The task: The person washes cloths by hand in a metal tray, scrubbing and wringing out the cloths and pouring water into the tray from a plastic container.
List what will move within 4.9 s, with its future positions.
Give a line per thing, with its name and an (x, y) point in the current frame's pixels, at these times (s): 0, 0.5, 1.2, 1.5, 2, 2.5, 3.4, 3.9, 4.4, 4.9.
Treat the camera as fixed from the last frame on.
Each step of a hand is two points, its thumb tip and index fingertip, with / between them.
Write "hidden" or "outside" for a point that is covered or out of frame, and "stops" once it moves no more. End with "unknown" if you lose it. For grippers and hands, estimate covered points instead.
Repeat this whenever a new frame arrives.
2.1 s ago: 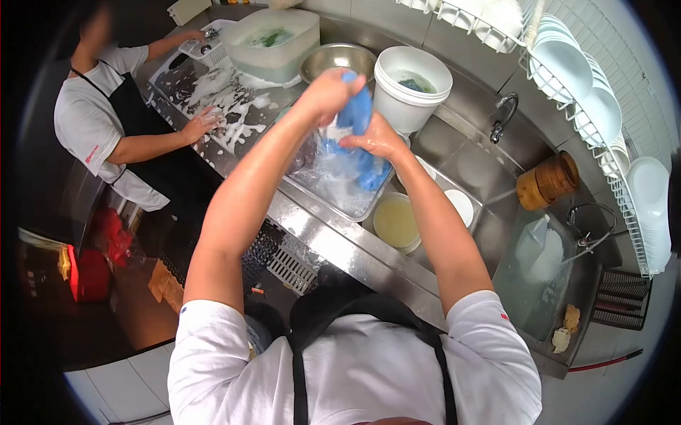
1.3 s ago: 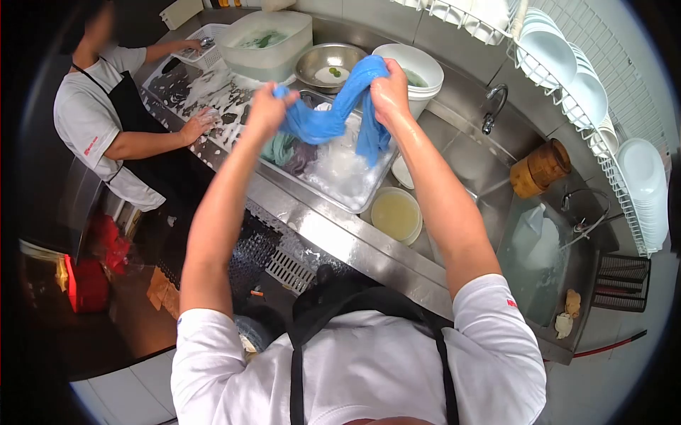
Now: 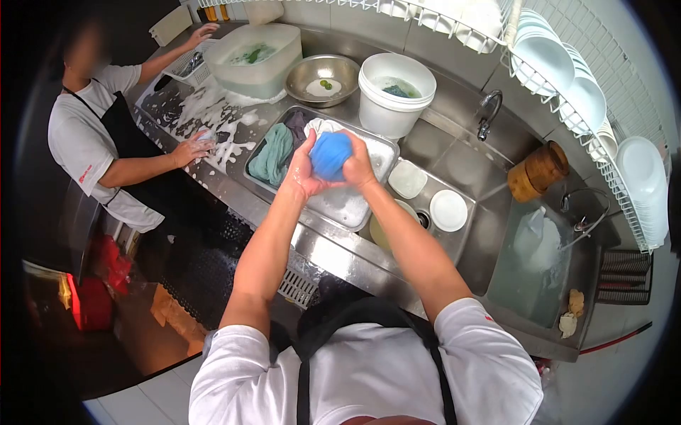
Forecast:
blue cloth: (330, 154) (344, 151) (361, 169) (365, 157) (523, 262) (574, 311) stops
white cloth: (319, 126) (319, 126) (319, 126) (319, 126) (319, 126) (319, 126) (328, 138) (335, 119) (354, 92) (329, 153)
left hand: (314, 131)/(339, 142) (329, 139)/(340, 136) (350, 178)/(354, 169) (358, 133)/(364, 134) (429, 211)/(441, 214) (470, 228)/(469, 225) (296, 219)/(291, 201) (321, 157)/(310, 135) (316, 143)/(317, 140) (288, 124)/(285, 117)
right hand: (339, 149)/(331, 141) (354, 133)/(339, 131) (332, 143)/(331, 150) (379, 148)/(364, 150) (558, 282)/(554, 267) (576, 314)/(573, 321) (339, 168)/(347, 148) (312, 83)/(322, 81) outside (383, 98)/(397, 92)

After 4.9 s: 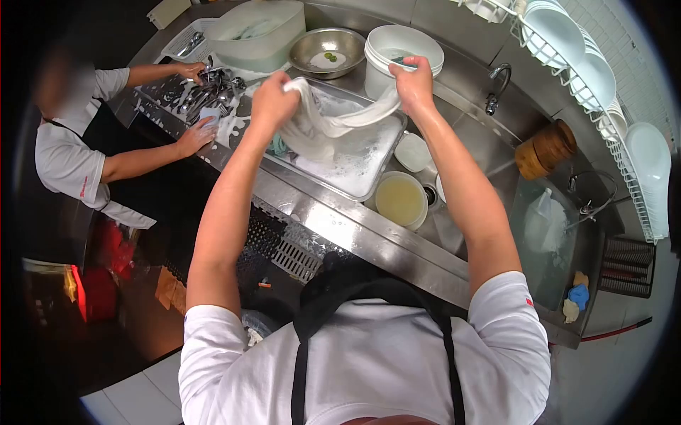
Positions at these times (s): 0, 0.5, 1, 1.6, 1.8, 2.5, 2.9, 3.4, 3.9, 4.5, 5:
white cloth: (335, 122) (313, 146) (329, 129) (344, 47) (333, 73) (341, 71) (343, 113) (349, 85) (352, 111) (355, 116) (539, 234)
left hand: (294, 91)/(290, 84) (345, 159)/(344, 134) (332, 115)/(340, 113) outside (273, 68)/(279, 63) (348, 106)/(356, 100) (333, 94)/(348, 91) (324, 92)/(352, 81) (348, 114)/(359, 121) (360, 133)/(349, 130) (418, 195)/(420, 167)
right hand: (391, 65)/(406, 60) (356, 146)/(341, 122) (349, 136)/(350, 115) (344, 78)/(351, 63) (366, 60)/(363, 49) (350, 52)/(344, 45) (355, 119)/(346, 104) (379, 86)/(361, 77) (339, 92)/(341, 92) (352, 94)/(373, 94) (531, 221)/(536, 217)

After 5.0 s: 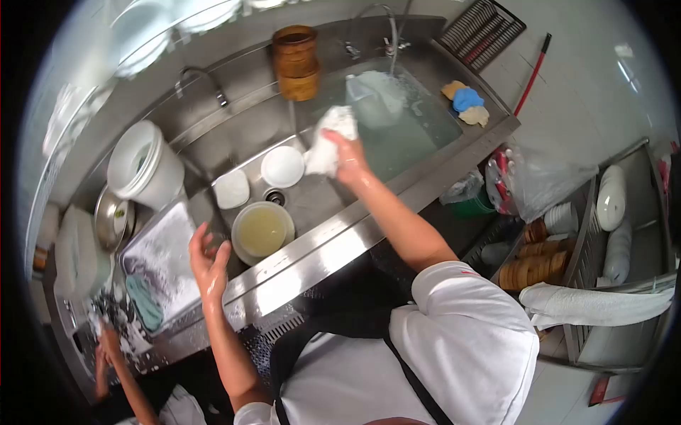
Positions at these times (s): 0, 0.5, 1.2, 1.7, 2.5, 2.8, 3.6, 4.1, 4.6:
white cloth: (330, 140) (481, 122) (479, 128) stops
purple-gray cloth: hidden hidden (141, 274) (129, 263) (158, 270) (175, 257) (124, 245) (156, 262) (182, 258)
left hand: (224, 246)/(206, 227) (257, 227)/(241, 218) (167, 281)/(158, 283) (107, 251)/(109, 243) (140, 276)/(141, 277) (180, 267)/(160, 259) (136, 260)/(142, 247) (155, 287)/(152, 283) (181, 271)/(177, 264)
right hand: (325, 133)/(330, 121) (488, 117)/(502, 121) (272, 155)/(271, 142) (148, 262)/(151, 235) (155, 259)/(156, 251) (182, 258)/(161, 242) (76, 226)/(79, 221) (140, 218)/(136, 204) (195, 252)/(173, 248)

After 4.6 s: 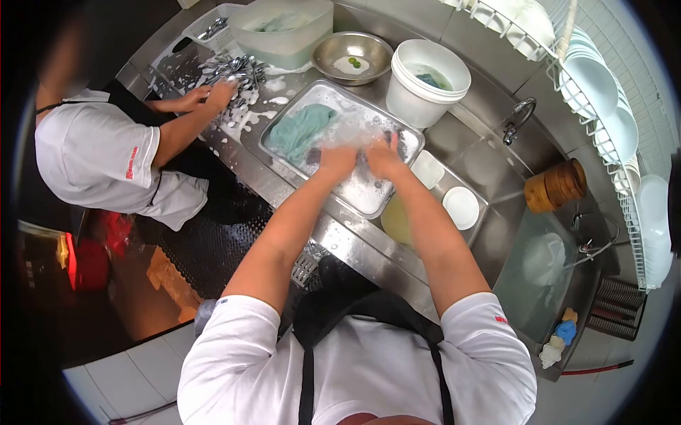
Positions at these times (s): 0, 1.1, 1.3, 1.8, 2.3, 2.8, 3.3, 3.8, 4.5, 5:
purple-gray cloth: (362, 157) (366, 107) (370, 109) (382, 117) (359, 128) (367, 136) (493, 225) (568, 344) (561, 344) (561, 344)
teal green cloth: (300, 131) (300, 131) (300, 131) (300, 131) (300, 131) (300, 131) (300, 131) (300, 131) (311, 127) (342, 135)
left hand: (350, 161)/(351, 153) (370, 123)/(368, 103) (377, 123)/(378, 113) (364, 100)/(376, 99) (363, 120)/(371, 131) (367, 157)/(357, 148) (445, 236)/(465, 209) (459, 257)/(463, 241) (321, 150)/(311, 120) (352, 110)/(350, 99)
right hand: (374, 170)/(365, 143) (375, 86)/(373, 69) (384, 90)/(382, 79) (398, 108)/(384, 106) (361, 89)/(359, 96) (356, 117)/(369, 104) (493, 220)/(500, 217) (578, 341)/(573, 344) (518, 255)/(521, 252) (366, 142)/(377, 135)

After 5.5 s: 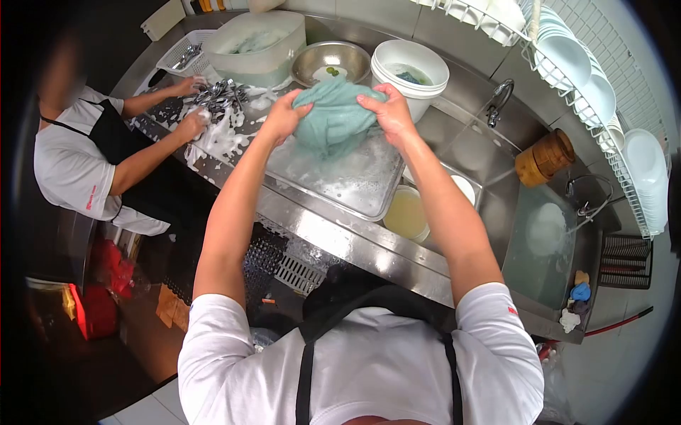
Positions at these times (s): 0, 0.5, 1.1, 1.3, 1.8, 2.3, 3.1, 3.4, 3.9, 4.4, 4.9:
teal green cloth: (335, 115) (348, 139) (346, 128) (318, 128) (342, 147) (337, 153) (353, 124) (362, 73) (319, 100) (344, 113) (349, 125)
left hand: (312, 103)/(315, 95) (307, 126)/(299, 115) (303, 64)/(309, 71) (272, 9)/(275, 13) (286, 88)/(274, 96) (338, 172)/(332, 130) (344, 119)/(353, 107) (355, 60)/(352, 42) (282, 114)/(284, 105) (360, 129)/(354, 109) (347, 109)/(355, 107)
right hand: (359, 96)/(368, 90) (369, 111)/(375, 106) (372, 134)/(377, 116) (388, 151)/(393, 137) (385, 113)/(383, 104) (345, 169)/(340, 133) (352, 131)/(362, 99) (350, 103)/(377, 58) (346, 97)/(358, 79) (345, 90)/(354, 74) (362, 103)/(355, 102)

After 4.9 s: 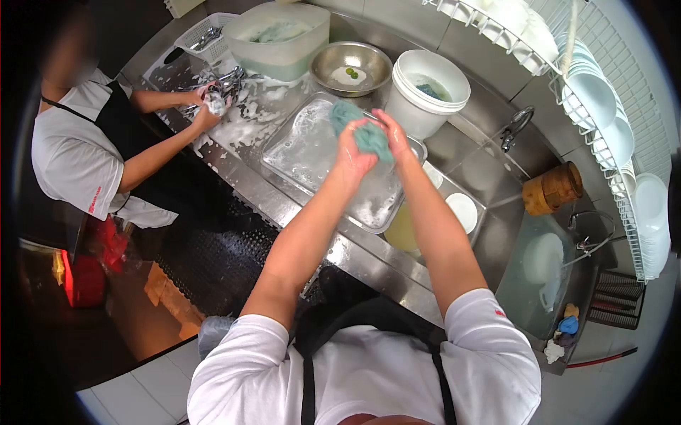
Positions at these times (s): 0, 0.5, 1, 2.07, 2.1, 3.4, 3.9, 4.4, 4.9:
teal green cloth: (362, 133) (379, 130) (366, 129) (330, 95) (328, 95) (261, 96) (289, 76) (412, 62) (295, 68)
rectangular metal tray: (343, 163) (343, 163) (343, 163) (343, 163) (343, 163) (363, 163) (391, 173) (437, 176) (408, 168)
left hand: (362, 117)/(371, 115) (365, 113)/(373, 105) (376, 152)/(375, 153) (366, 99)/(366, 100) (364, 100)/(364, 103) (273, 111)/(273, 114) (297, 92)/(296, 96) (427, 50)/(422, 59) (295, 60)/(306, 71)
right hand: (378, 112)/(371, 109) (398, 112)/(382, 104) (355, 115)/(358, 97) (379, 104)/(373, 122) (378, 106)/(372, 124) (404, 214)/(409, 196) (421, 232)/(426, 210) (428, 244)/(423, 226) (421, 230)/(421, 214)

